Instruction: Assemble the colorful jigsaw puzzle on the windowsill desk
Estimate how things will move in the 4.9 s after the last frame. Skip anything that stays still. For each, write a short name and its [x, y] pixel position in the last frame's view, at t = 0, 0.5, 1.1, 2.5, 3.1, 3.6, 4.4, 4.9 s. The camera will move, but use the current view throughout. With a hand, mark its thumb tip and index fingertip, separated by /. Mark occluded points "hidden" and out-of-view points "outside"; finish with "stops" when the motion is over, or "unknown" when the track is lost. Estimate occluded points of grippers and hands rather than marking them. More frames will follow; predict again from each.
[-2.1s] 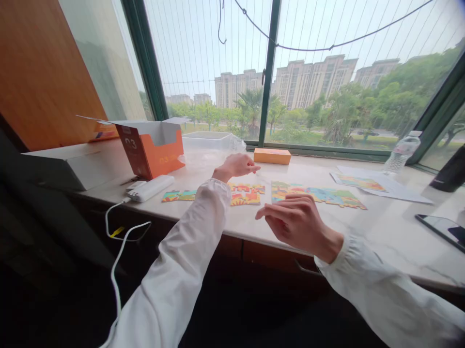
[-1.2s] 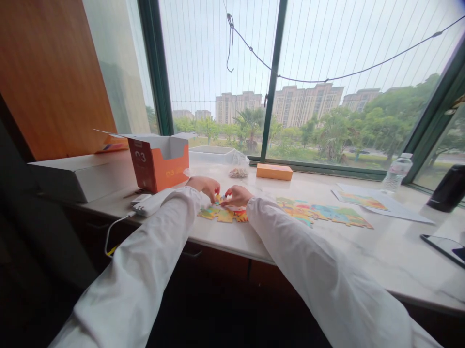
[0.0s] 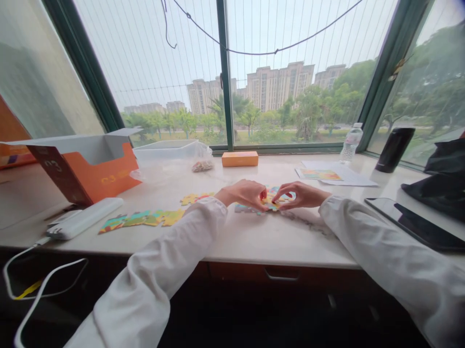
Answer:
yellow and teal puzzle piece: [270, 201] [275, 204] [274, 204] [273, 205] [272, 206] [265, 207] [254, 209] [254, 209]
left hand: [268, 213]/[265, 200] [271, 213]/[266, 202] [271, 213]/[266, 203] [270, 203]/[265, 200] [270, 203]/[265, 200] [270, 204]/[267, 202] [263, 199]/[262, 197] [189, 201]/[191, 189]
right hand: [281, 211]/[274, 204] [284, 213]/[277, 205] [283, 213]/[277, 206] [281, 202]/[278, 199] [279, 205]/[279, 204] [280, 191]/[282, 199] [281, 190]/[284, 196] [223, 193]/[229, 192]

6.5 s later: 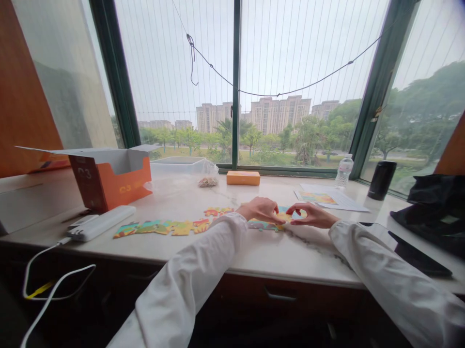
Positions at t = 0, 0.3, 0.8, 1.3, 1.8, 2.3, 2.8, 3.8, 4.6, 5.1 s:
left hand: [286, 226]/[276, 215] [292, 232]/[282, 219] [291, 219]/[283, 219] [286, 221]/[282, 218] [285, 222]/[283, 221] [281, 211]/[278, 210] [283, 219]/[275, 216] [282, 215]/[273, 216] [205, 213]/[208, 203] [207, 219]/[209, 211]
right hand: [292, 223]/[288, 216] [297, 229]/[294, 221] [298, 230]/[294, 222] [295, 224]/[293, 221] [296, 226]/[295, 224] [300, 209]/[301, 211] [308, 210]/[310, 210] [313, 212]/[315, 216] [305, 205]/[309, 208] [255, 211]/[260, 213]

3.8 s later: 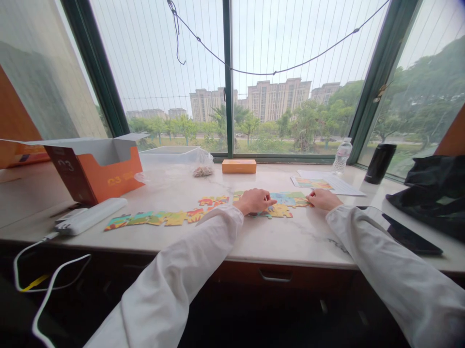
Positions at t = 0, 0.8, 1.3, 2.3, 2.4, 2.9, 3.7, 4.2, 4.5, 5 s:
red and orange puzzle piece: [206, 201] [206, 201] [206, 201] [208, 204] [208, 201] [230, 193] [291, 196] [298, 209] stops
left hand: [276, 202]/[268, 203] [199, 203]/[202, 193] [201, 208]/[203, 200] [204, 210]/[205, 201] [204, 210]/[206, 200] [230, 200]/[228, 190] [295, 204]/[287, 192] [277, 202]/[290, 203] [277, 206]/[292, 210] [277, 206]/[293, 211]
right hand: [308, 198]/[310, 201] [300, 191]/[304, 194] [250, 199]/[255, 200] [209, 210]/[212, 200] [209, 209]/[213, 199] [234, 198]/[235, 192] [299, 201]/[294, 193] [304, 213]/[297, 206] stops

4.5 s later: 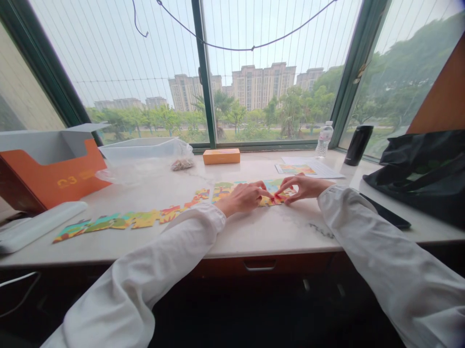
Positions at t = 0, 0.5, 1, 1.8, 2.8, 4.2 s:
orange patterned puzzle piece: [202, 194] [202, 194] [202, 194] [202, 194] [203, 194] [269, 189]
left hand: [259, 197]/[274, 199] [259, 197]/[275, 201] [259, 199]/[274, 202] [254, 192]/[268, 190] [197, 205]/[199, 192] [273, 201]/[265, 184]
right hand: [285, 205]/[276, 196] [286, 205]/[278, 198] [284, 194]/[278, 190] [283, 194]/[284, 191] [206, 204]/[207, 191] [279, 196]/[275, 188]

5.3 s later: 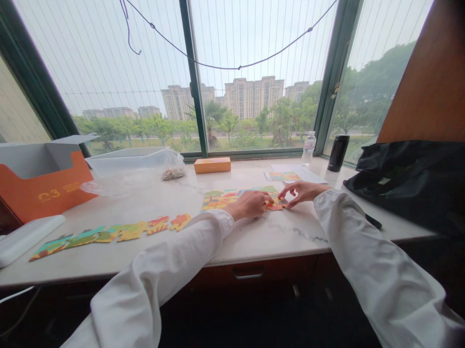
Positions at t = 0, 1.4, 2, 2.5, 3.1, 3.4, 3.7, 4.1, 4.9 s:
orange patterned puzzle piece: [280, 202] [277, 204] [274, 202] [267, 200] [264, 201] stops
orange and yellow corner puzzle piece: [180, 221] [180, 221] [180, 221] [180, 221] [180, 221] [180, 221] [179, 226] [184, 227] [260, 197]
partly assembled jigsaw puzzle: [243, 197] [243, 197] [240, 199] [234, 199] [229, 198] stops
left hand: [266, 204]/[275, 204] [273, 211]/[272, 205] [270, 209]/[264, 205] [263, 203]/[255, 203] [255, 196]/[250, 194] [227, 197]/[217, 195] [186, 226]/[176, 217] [185, 237]/[176, 227] [261, 209]/[256, 193]
right hand: [288, 209]/[280, 200] [286, 208]/[287, 204] [284, 206]/[284, 201] [276, 205]/[280, 203] [270, 197]/[276, 199] [271, 195]/[277, 198] [267, 193]/[272, 197] [206, 228]/[208, 217] [269, 207]/[262, 189]

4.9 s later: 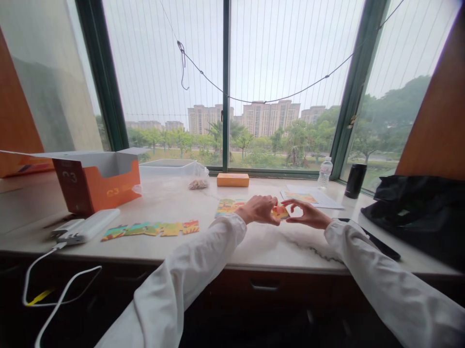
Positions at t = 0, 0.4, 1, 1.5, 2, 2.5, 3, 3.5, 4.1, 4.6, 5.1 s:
orange and yellow corner puzzle piece: [280, 213] [288, 223] [288, 223] [288, 224] [285, 224] [285, 222] [290, 228] stops
red and yellow striped puzzle piece: [190, 227] [190, 227] [190, 227] [190, 227] [190, 227] [190, 227] [190, 227] [190, 227] [196, 229] [234, 209] [272, 225]
left hand: [280, 223]/[275, 209] [288, 232]/[285, 216] [287, 230]/[285, 222] [287, 231]/[284, 225] [287, 232]/[287, 219] [288, 232]/[283, 214] [269, 218]/[264, 202] [188, 238]/[190, 224] [191, 238]/[192, 225] [229, 219]/[230, 203] [271, 232]/[273, 220]
right hand: [288, 223]/[281, 205] [298, 231]/[289, 220] [297, 231]/[288, 220] [296, 231]/[288, 221] [294, 230]/[287, 219] [294, 231]/[287, 215] [293, 220]/[292, 213] [219, 240]/[221, 228] [199, 239]/[202, 225] [238, 221]/[237, 206] [277, 221]/[277, 221]

